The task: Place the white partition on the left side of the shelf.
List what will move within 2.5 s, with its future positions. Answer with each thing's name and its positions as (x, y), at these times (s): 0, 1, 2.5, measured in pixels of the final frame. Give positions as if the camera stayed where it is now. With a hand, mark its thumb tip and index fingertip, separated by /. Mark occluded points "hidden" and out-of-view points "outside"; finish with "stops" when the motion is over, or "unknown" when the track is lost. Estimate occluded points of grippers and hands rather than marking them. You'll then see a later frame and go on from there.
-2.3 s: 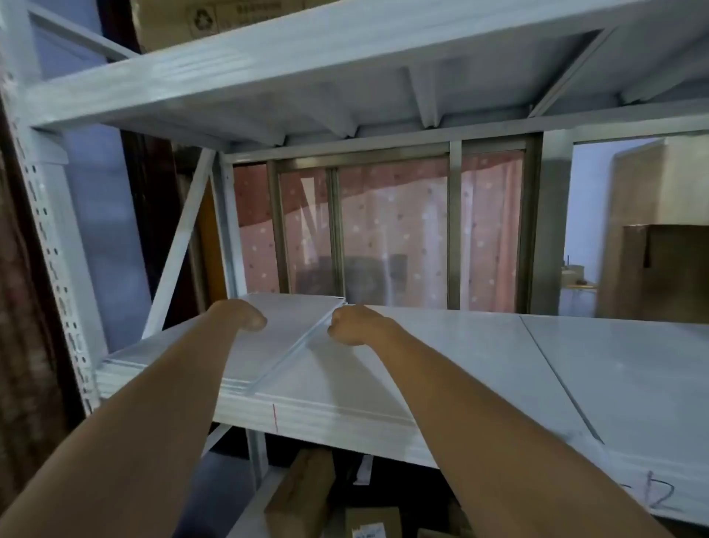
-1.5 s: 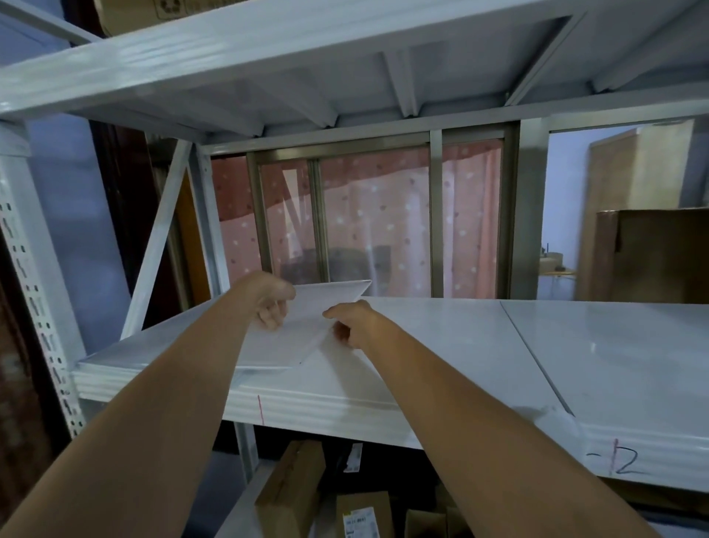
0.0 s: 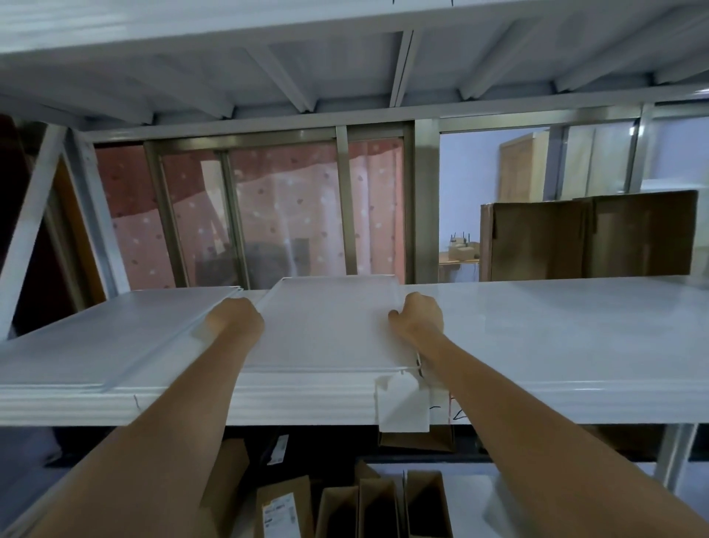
left hand: (243, 317)/(237, 315) (266, 315)/(252, 316) (43, 339)/(36, 343)
right hand: (398, 310)/(405, 314) (390, 318)/(394, 325) (167, 328)/(179, 326)

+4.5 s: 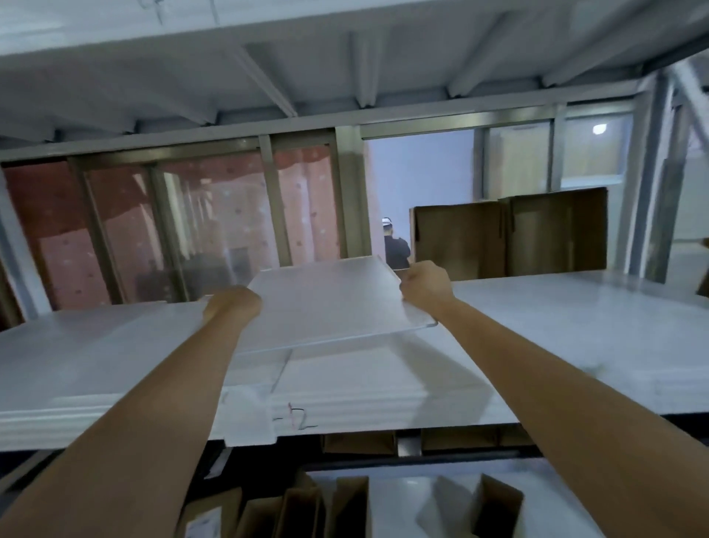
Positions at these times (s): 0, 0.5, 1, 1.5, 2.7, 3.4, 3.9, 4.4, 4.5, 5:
white translucent partition panel: (330, 302) (430, 311) (451, 319) (453, 322) (450, 324) (432, 342) stops
white translucent partition panel: (39, 342) (39, 342) (39, 342) (39, 342) (39, 342) (39, 342) (39, 342) (39, 342) outside outside
left hand: (248, 303)/(236, 301) (342, 304)/(334, 305) (365, 316)/(345, 304) (359, 328)/(343, 307) (356, 331)/(338, 315) (326, 308)/(315, 305) (152, 307)/(152, 303) outside outside outside
right hand: (408, 283)/(405, 287) (510, 301)/(513, 303) (517, 311)/(515, 310) (519, 316)/(520, 314) (517, 316)/(517, 314) (461, 302)/(462, 304) (215, 323)/(223, 321) (39, 362)/(62, 351) (38, 363)/(58, 354) (59, 341)/(82, 336)

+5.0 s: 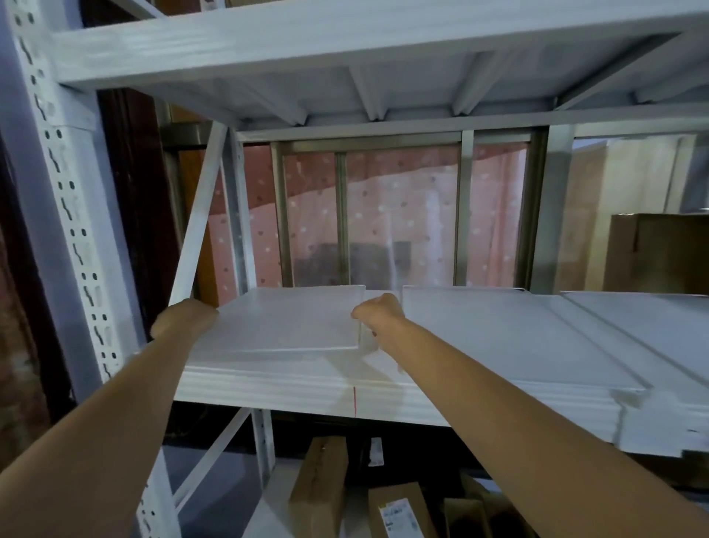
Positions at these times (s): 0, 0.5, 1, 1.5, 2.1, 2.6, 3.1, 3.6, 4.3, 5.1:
white translucent partition panel: (286, 318) (388, 301) (502, 311) (633, 316) (705, 319) outside outside outside outside outside
left hand: (208, 319)/(193, 324) (317, 296)/(320, 301) (421, 297)/(419, 301) (545, 303)/(531, 303) (613, 305)/(613, 312) outside/(707, 297) outside outside outside outside
right hand: (353, 315)/(362, 313) (483, 292)/(478, 299) (632, 310)/(620, 310) outside outside outside outside outside outside outside

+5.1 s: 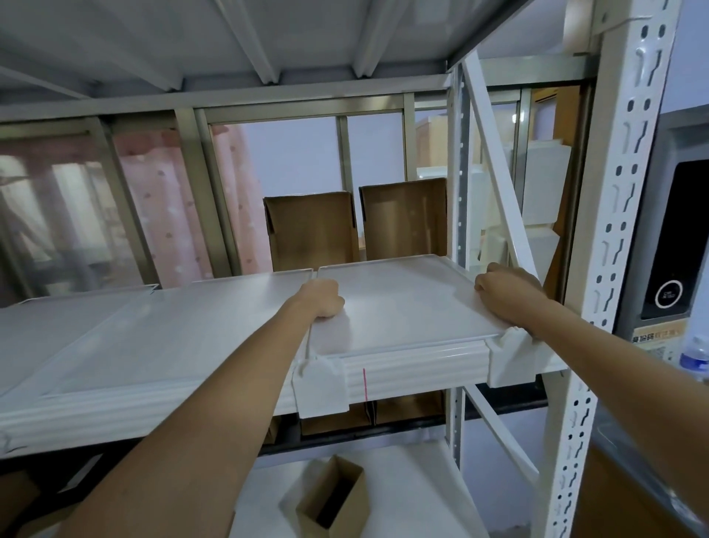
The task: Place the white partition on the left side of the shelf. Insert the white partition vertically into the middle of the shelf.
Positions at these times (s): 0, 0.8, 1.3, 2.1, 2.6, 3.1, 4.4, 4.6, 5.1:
white translucent partition panel: (50, 333) (50, 333) (50, 333) (88, 339) (83, 340) (93, 334) (146, 246) (141, 231) (146, 229)
white translucent partition panel: (401, 302) (388, 301) (302, 309) stops
left hand: (335, 294)/(330, 298) (321, 296)/(315, 305) (76, 312)/(83, 304) outside outside outside outside outside outside
right hand: (486, 285)/(484, 290) (485, 290)/(486, 298) (296, 291)/(298, 296) (10, 366)/(36, 359) (13, 366)/(38, 357) (17, 373)/(44, 370) outside outside outside

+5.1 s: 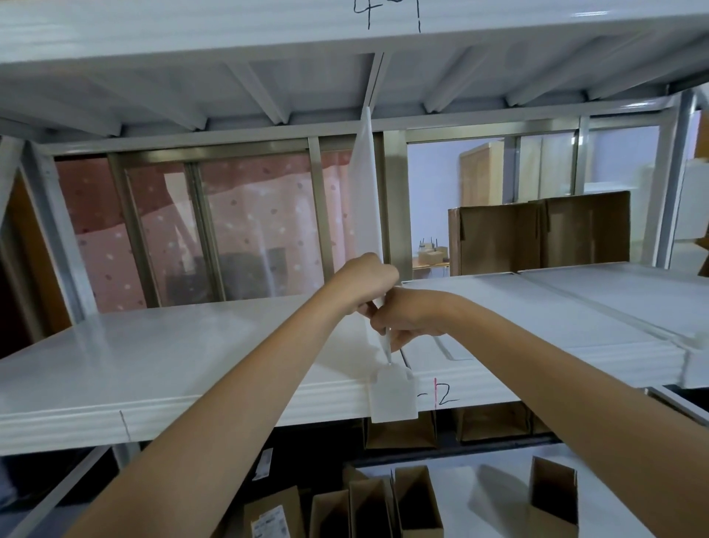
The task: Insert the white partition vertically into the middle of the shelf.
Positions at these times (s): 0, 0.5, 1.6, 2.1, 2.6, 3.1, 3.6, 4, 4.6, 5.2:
white translucent partition panel: (368, 233) (367, 231) (377, 228) (376, 237) (375, 246) (375, 253) (375, 248) (376, 251) (379, 250) (378, 245)

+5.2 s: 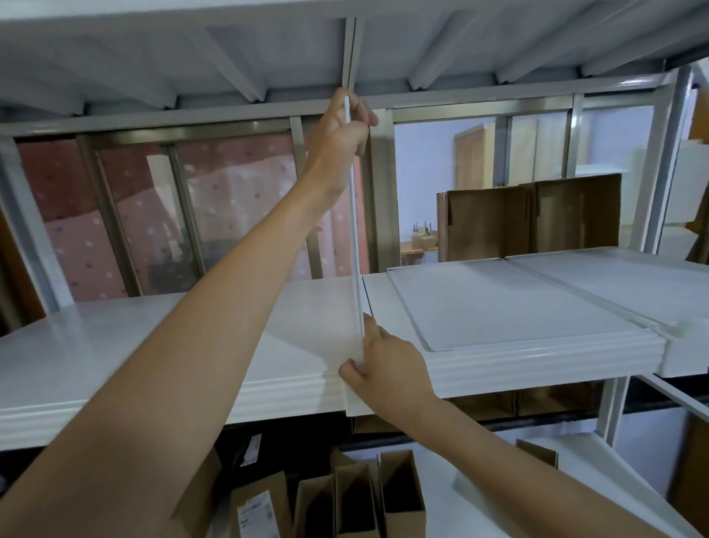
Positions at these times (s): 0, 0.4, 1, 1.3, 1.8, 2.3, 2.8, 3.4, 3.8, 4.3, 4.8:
white translucent partition panel: (496, 301) (496, 301) (496, 301) (493, 304) (488, 290) (546, 245) (584, 213) (575, 218) (589, 214) (598, 194) (641, 189)
left hand: (363, 149)/(367, 127) (364, 148)/(332, 87) (451, 320)/(425, 304) (452, 318)/(423, 303) (426, 292)/(419, 284) (534, 148)/(512, 171) (640, 201)/(606, 168) (621, 232)/(601, 231) (629, 227)/(596, 215) (645, 204)/(620, 198) (686, 209)/(677, 200)
right hand: (346, 351)/(357, 312) (352, 361)/(364, 322) (564, 308)/(563, 294) (584, 315)/(596, 328) (575, 327)/(590, 319) (597, 290)/(608, 301) (623, 286)/(608, 280) (645, 306)/(617, 288) (651, 311)/(624, 297) (670, 276)/(631, 256) (669, 272)/(664, 265)

